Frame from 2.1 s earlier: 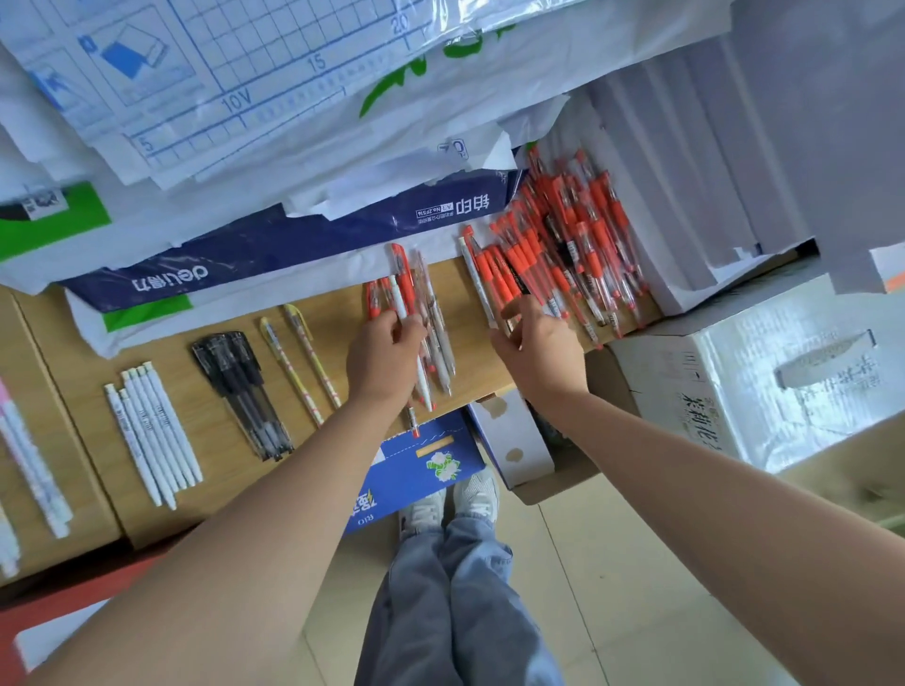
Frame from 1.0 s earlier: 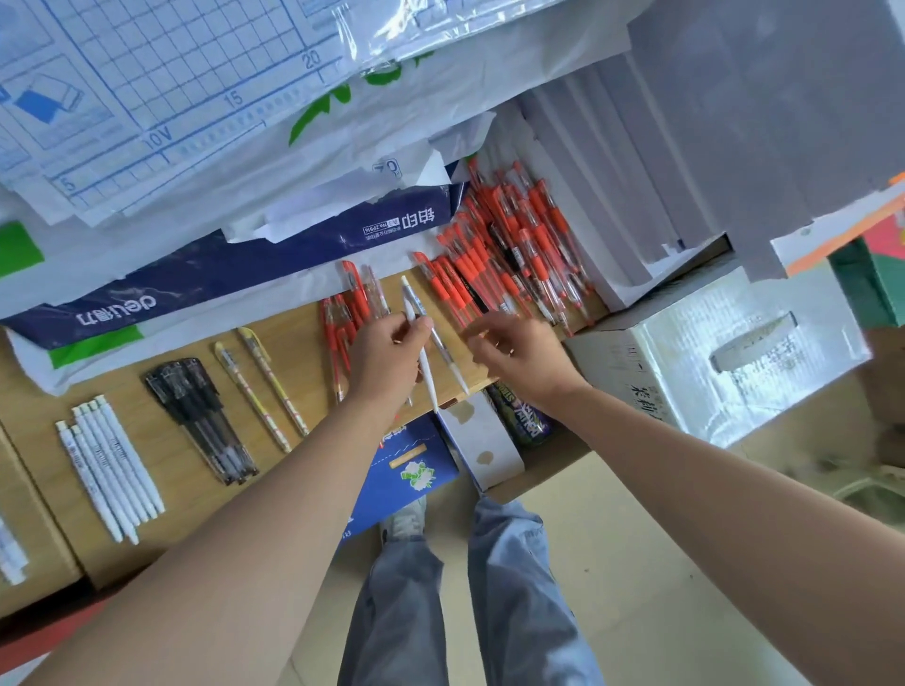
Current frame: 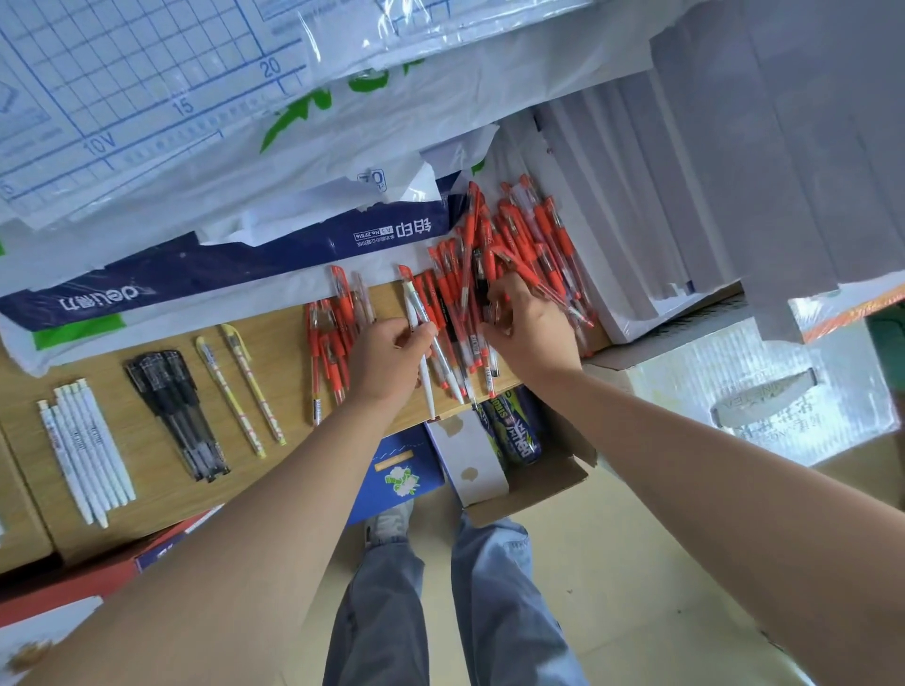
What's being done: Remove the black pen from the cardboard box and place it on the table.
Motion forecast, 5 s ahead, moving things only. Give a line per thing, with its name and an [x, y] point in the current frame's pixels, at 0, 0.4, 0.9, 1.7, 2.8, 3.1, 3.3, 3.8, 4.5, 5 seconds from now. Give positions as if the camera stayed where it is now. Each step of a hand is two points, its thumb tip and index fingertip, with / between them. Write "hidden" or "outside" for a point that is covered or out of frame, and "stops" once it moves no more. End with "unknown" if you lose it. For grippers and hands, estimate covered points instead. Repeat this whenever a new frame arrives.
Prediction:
white pen: [421, 361] [413, 363] [398, 373] [378, 379] [216, 508] [135, 532] [107, 519] [102, 501] [119, 491] [117, 491]
gray pen: [437, 344] [426, 345] [411, 358] [392, 366] [231, 489] [152, 518] [122, 507] [115, 485] [130, 474] [128, 474]
black gel pen: [484, 303] [484, 310] [494, 314] [454, 334] [259, 451] [178, 431] [154, 420] [159, 413] [199, 392] [210, 385]
black gel pen: [447, 325] [447, 325] [447, 325] [443, 337] [266, 454] [195, 439] [163, 425] [167, 417] [183, 397] [183, 397]
left hand: [431, 316]/[420, 352] [419, 320]/[414, 354] [400, 335]/[402, 359] [381, 340]/[377, 376] [201, 469]/[216, 482] [127, 495]/[134, 513] [93, 486]/[107, 497] [89, 463]/[104, 473] [101, 456]/[124, 461] [97, 454]/[125, 460]
right hand: [488, 319]/[496, 298] [483, 316]/[508, 298] [495, 307]/[503, 308] [445, 342]/[476, 346] [267, 442]/[283, 430] [198, 428]/[215, 422] [182, 414]/[193, 406] [178, 413]/[186, 405] [197, 412]/[212, 384] [220, 413]/[229, 384]

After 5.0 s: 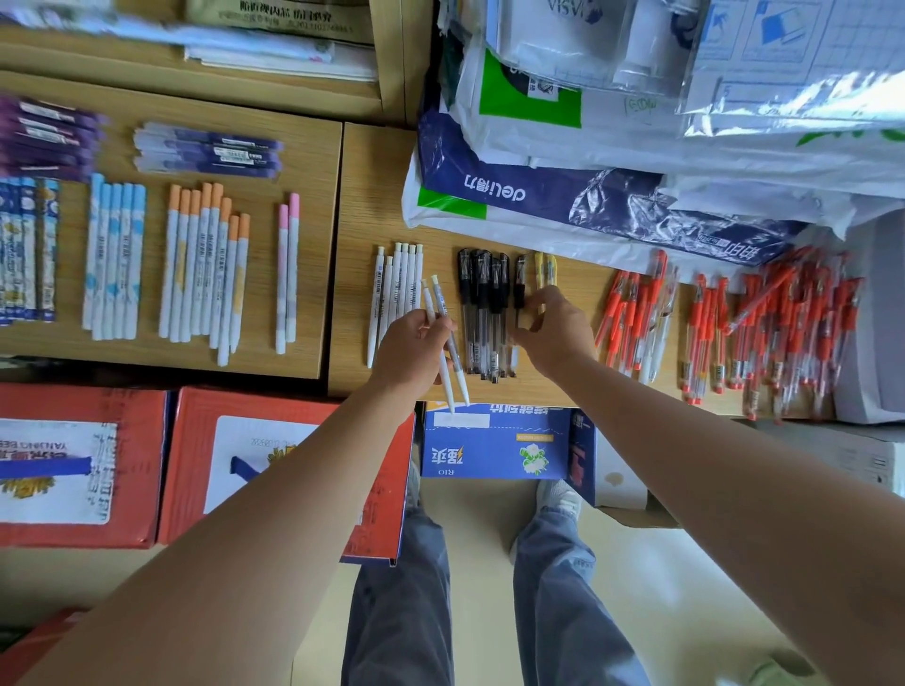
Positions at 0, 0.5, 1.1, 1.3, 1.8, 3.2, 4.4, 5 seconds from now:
white pen: [440, 351] [400, 343] [346, 332] [352, 311] [372, 305] hidden hidden hidden
gray pen: [451, 341] [406, 335] [433, 318] [430, 308] [429, 291] [289, 261] outside outside
left hand: [446, 313]/[455, 328] [404, 305]/[415, 318] [356, 305]/[359, 313] [358, 301]/[353, 293] [370, 306]/[365, 282] [277, 326]/[289, 283] outside outside
right hand: [513, 326]/[527, 306] [415, 341]/[419, 342] [437, 335]/[437, 331] [436, 323]/[436, 321] [434, 312]/[435, 301] [308, 281]/[315, 270] outside [57, 237]/[40, 237]

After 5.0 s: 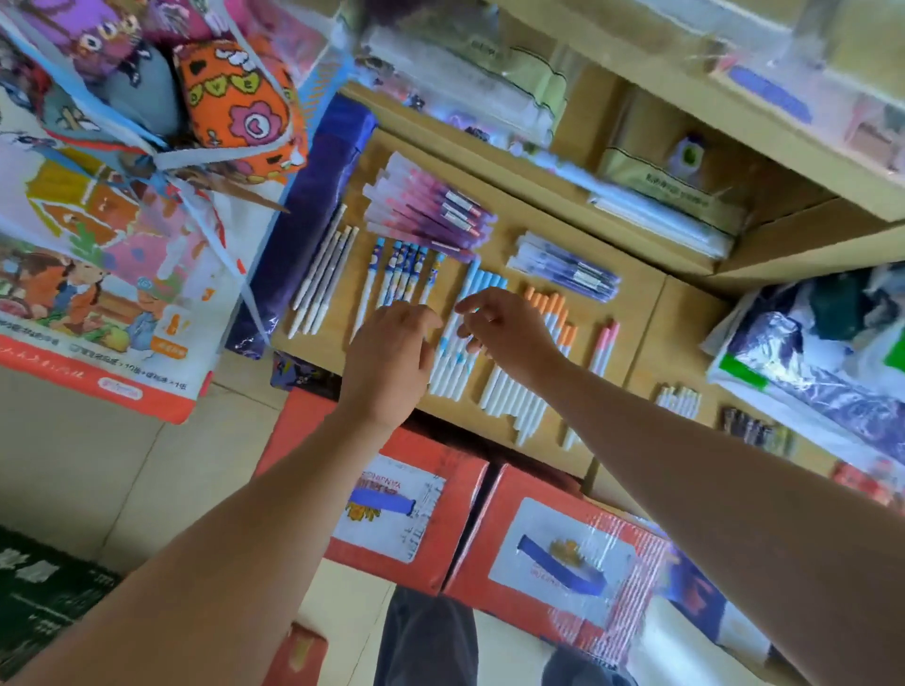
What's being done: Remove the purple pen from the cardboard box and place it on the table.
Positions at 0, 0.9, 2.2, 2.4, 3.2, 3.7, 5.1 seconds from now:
pair of pale pink and white pens: hidden [883, 538] [883, 533] [904, 539] outside [817, 524] [810, 516]
small bunch of red pens: [842, 513] [842, 513] [845, 509] [840, 512] [882, 524] [880, 535] [879, 533]
left hand: [417, 338]/[432, 321] [840, 564]/[850, 539] [842, 538]/[830, 490] [847, 537]/[829, 491] [877, 548]/[865, 509] [802, 532]/[803, 510] [883, 547]/[887, 513]
right hand: [475, 321]/[459, 316] [890, 582]/[873, 569] [854, 535]/[860, 539] [867, 537]/[873, 553] outside [803, 538]/[800, 528] outside

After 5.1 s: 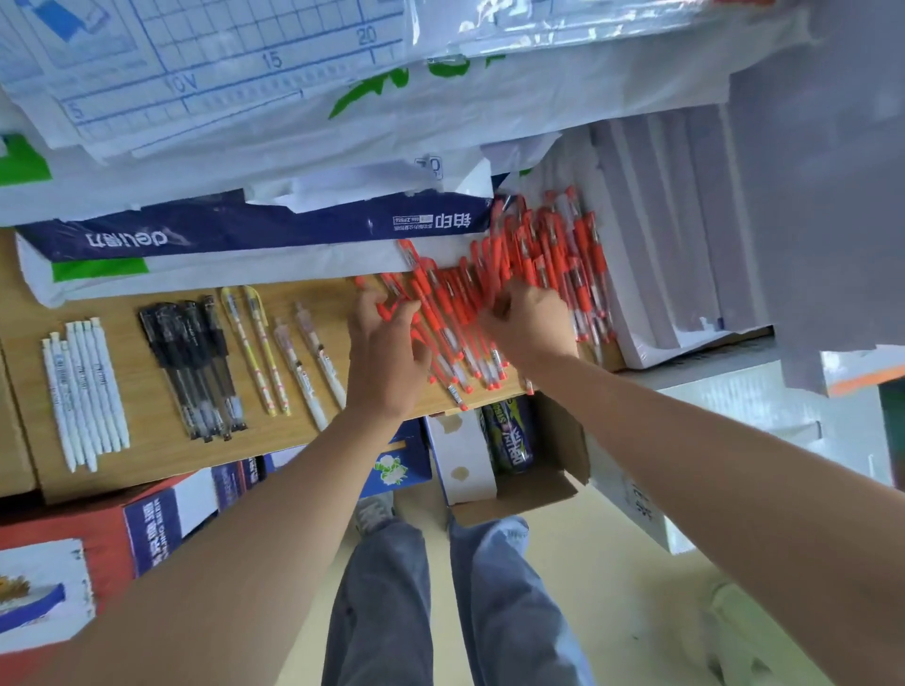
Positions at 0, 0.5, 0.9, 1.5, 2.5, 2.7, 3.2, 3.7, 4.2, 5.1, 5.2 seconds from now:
small bunch of red pens: [428, 322] [454, 323] [434, 301] [427, 300] [425, 302] [425, 318] [425, 318] [425, 318] [425, 318] hidden hidden
large pile of red pens: [537, 276] [532, 276] [530, 270] [526, 267] [517, 268] [519, 266] [520, 289] [520, 289] [520, 289] hidden hidden
purple pen: hidden [573, 237] [573, 237] [573, 237] [566, 262] [543, 268] [401, 353] [124, 461] [20, 467] outside outside
left hand: [415, 341]/[414, 298] [440, 353]/[435, 298] [478, 349]/[484, 287] [505, 330]/[526, 287] [513, 335]/[542, 292] [518, 289]/[524, 259] [370, 325]/[377, 319] [3, 488]/[17, 460] outside outside outside
right hand: [479, 305]/[497, 317] [565, 284]/[573, 280] [531, 302]/[543, 290] [559, 299]/[569, 294] [558, 283]/[568, 292] [545, 305]/[550, 306] [408, 362]/[404, 361] [111, 467]/[132, 464] [2, 465]/[26, 465] outside outside

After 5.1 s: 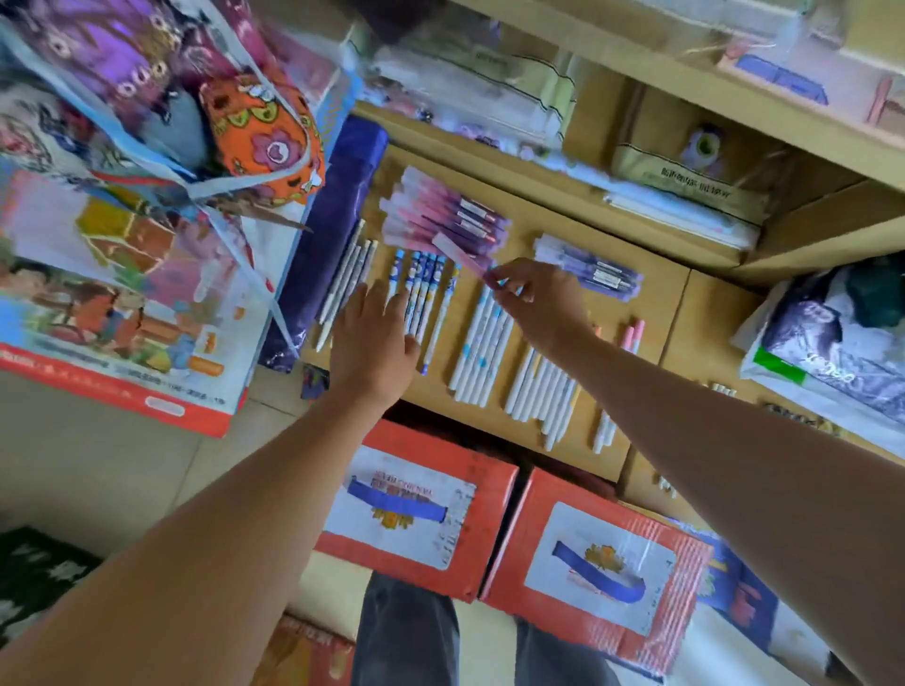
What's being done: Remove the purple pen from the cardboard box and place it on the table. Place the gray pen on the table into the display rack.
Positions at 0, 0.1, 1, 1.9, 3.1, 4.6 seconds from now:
purple pen: [474, 265] [447, 239] [425, 236] [431, 248] [431, 248] hidden
bunch of gray pens: [346, 283] [346, 283] [346, 283] [349, 310] [355, 279] [679, 446]
left hand: [405, 331]/[398, 284] [396, 323]/[392, 277] [347, 336]/[352, 307] [330, 357]/[317, 322] [340, 319]/[329, 312] [652, 471]/[635, 475]
right hand: [495, 286]/[486, 278] [471, 261]/[461, 252] [440, 243]/[437, 232] [368, 306]/[335, 289] [360, 272]/[384, 285] [656, 429]/[668, 452]

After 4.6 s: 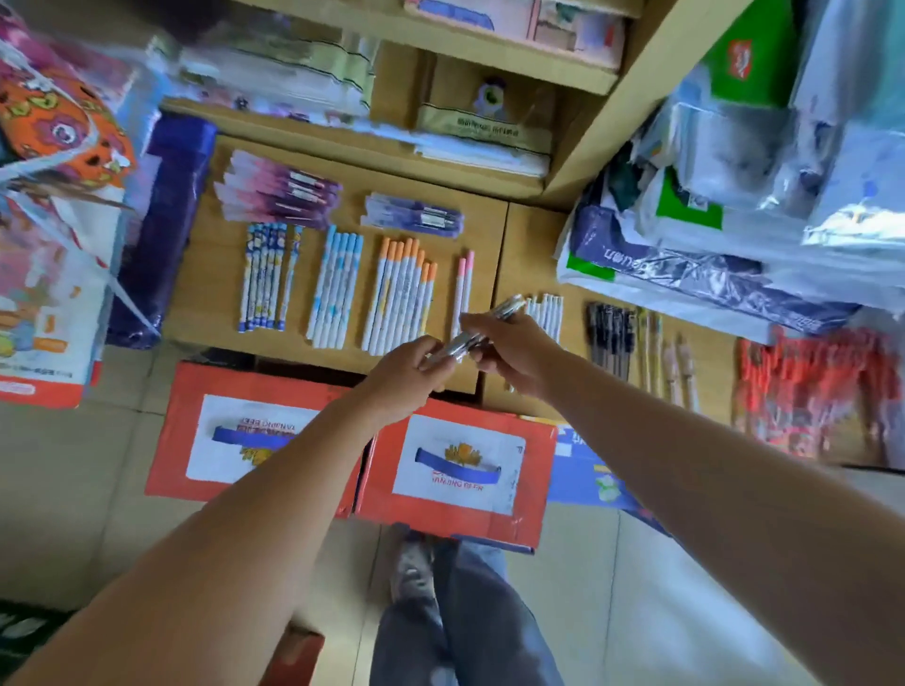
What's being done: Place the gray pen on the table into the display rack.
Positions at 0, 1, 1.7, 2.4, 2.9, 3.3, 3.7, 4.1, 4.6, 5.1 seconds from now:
bunch of gray pens: [477, 331] outside outside outside outside outside outside outside hidden hidden
left hand: [456, 355]/[450, 364] outside outside outside outside outside outside outside [868, 477]/[853, 480] [663, 430]/[652, 405]
right hand: [460, 322]/[467, 336] outside outside outside outside outside outside outside outside [699, 406]/[707, 391]

